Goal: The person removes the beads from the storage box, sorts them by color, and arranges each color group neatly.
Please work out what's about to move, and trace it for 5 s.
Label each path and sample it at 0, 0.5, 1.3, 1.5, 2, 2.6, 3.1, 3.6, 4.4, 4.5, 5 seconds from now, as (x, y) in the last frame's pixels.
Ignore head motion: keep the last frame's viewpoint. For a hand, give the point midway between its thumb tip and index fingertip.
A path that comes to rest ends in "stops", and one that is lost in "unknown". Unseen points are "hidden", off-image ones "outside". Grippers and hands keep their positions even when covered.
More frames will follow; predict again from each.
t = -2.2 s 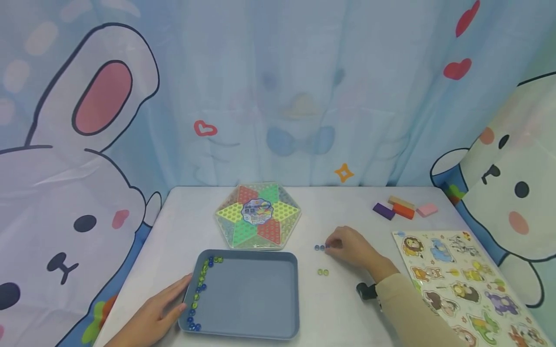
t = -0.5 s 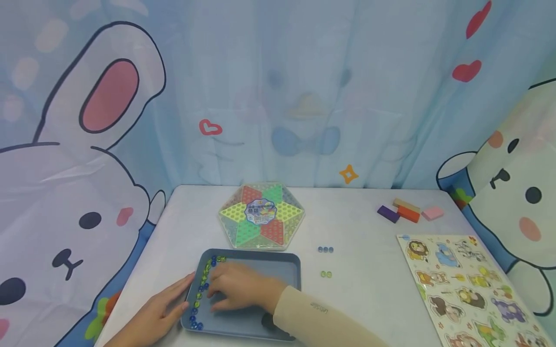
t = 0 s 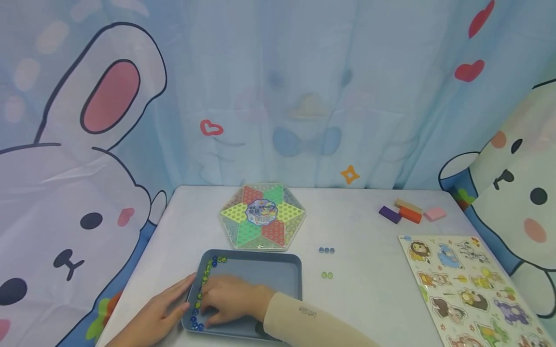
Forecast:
blue glass bead: (201, 327) (200, 326) (208, 317) (211, 307) (234, 279) (276, 252) (315, 241) (335, 249) (338, 251) stops
right hand: (212, 321) (210, 327) (216, 320) (221, 309) (243, 281) (286, 254) (323, 245) (344, 249) (347, 250) (347, 247) (313, 243)

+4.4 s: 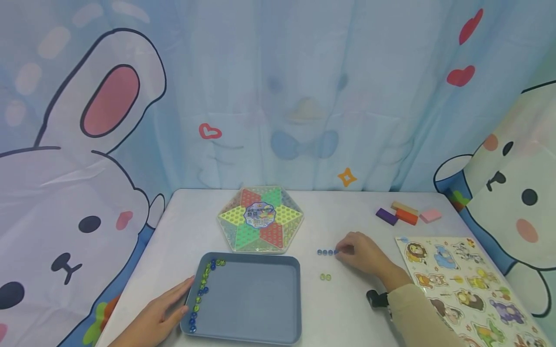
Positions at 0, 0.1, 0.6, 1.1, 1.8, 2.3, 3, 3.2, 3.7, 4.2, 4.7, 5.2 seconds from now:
blue glass bead: (192, 329) (192, 329) (192, 329) (192, 329) (192, 329) (197, 329) (206, 317) (210, 306) (237, 270) (269, 250) (301, 242) (330, 239)
right hand: (345, 252) (345, 249) (311, 245) (244, 275) (210, 319) (207, 331) (214, 322) (218, 310) (243, 274) (275, 253) (307, 246) (335, 242)

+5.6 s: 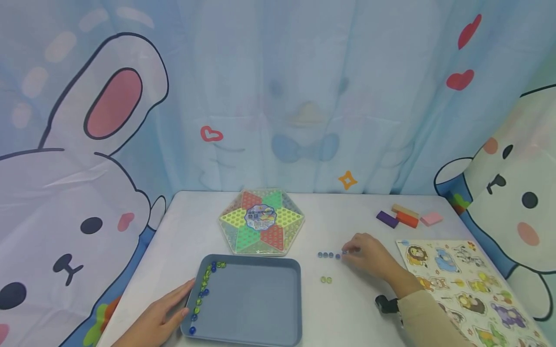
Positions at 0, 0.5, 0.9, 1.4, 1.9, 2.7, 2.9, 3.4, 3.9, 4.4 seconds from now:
blue glass bead: (192, 331) (192, 331) (192, 331) (192, 331) (192, 331) (192, 331) (192, 331) (196, 332) (199, 332) (207, 311)
right hand: (350, 254) (350, 257) (350, 255) (322, 246) (262, 266) (212, 313) (210, 319) (206, 331) (209, 334) (216, 313)

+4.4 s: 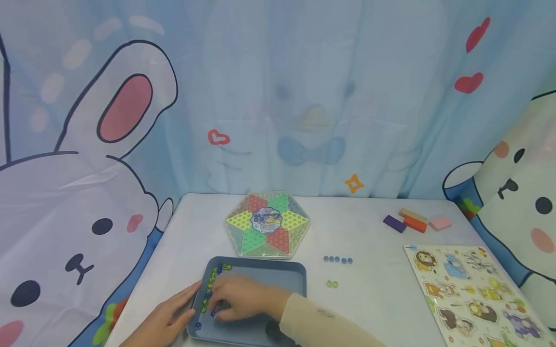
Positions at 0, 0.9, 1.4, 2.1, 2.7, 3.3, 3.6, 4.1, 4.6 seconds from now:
blue glass bead: (213, 313) (265, 258) (297, 250) (334, 244) (355, 256) (355, 261) stops
right hand: (221, 315) (274, 262) (305, 253) (341, 246) (364, 258) (364, 262) (364, 262) (353, 255) (288, 265)

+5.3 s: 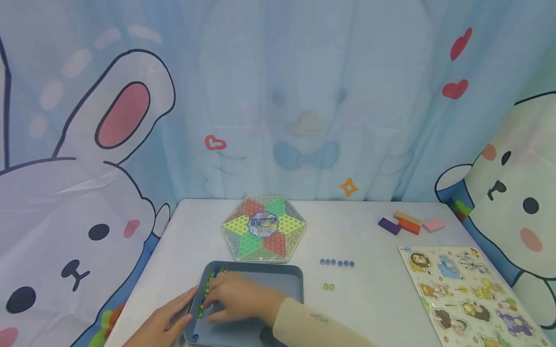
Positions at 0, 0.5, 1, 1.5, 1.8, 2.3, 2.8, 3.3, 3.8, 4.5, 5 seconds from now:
blue glass bead: (195, 337) (195, 337) (198, 338) (212, 317) (225, 298) (256, 267) (293, 257) (333, 251) (357, 260) stops
right hand: (215, 316) (208, 334) (206, 339) (221, 320) (233, 300) (264, 271) (301, 259) (341, 253) (364, 260) (364, 265) (361, 254)

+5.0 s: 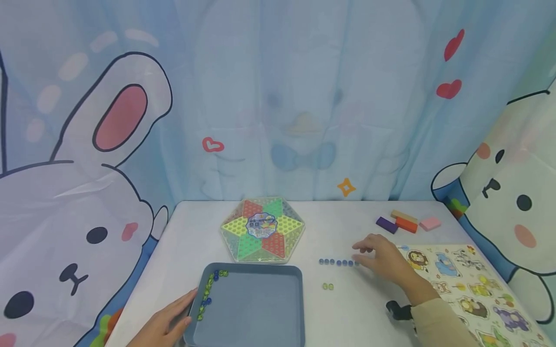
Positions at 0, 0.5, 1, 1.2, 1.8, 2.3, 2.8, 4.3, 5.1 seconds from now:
blue glass bead: (208, 301) (208, 301) (208, 301) (208, 301) (208, 304) (206, 307) (225, 283) (347, 244) (363, 262)
right hand: (359, 253) (292, 264) (236, 287) (222, 297) (215, 309) (214, 310) (234, 284) (355, 246) (371, 264)

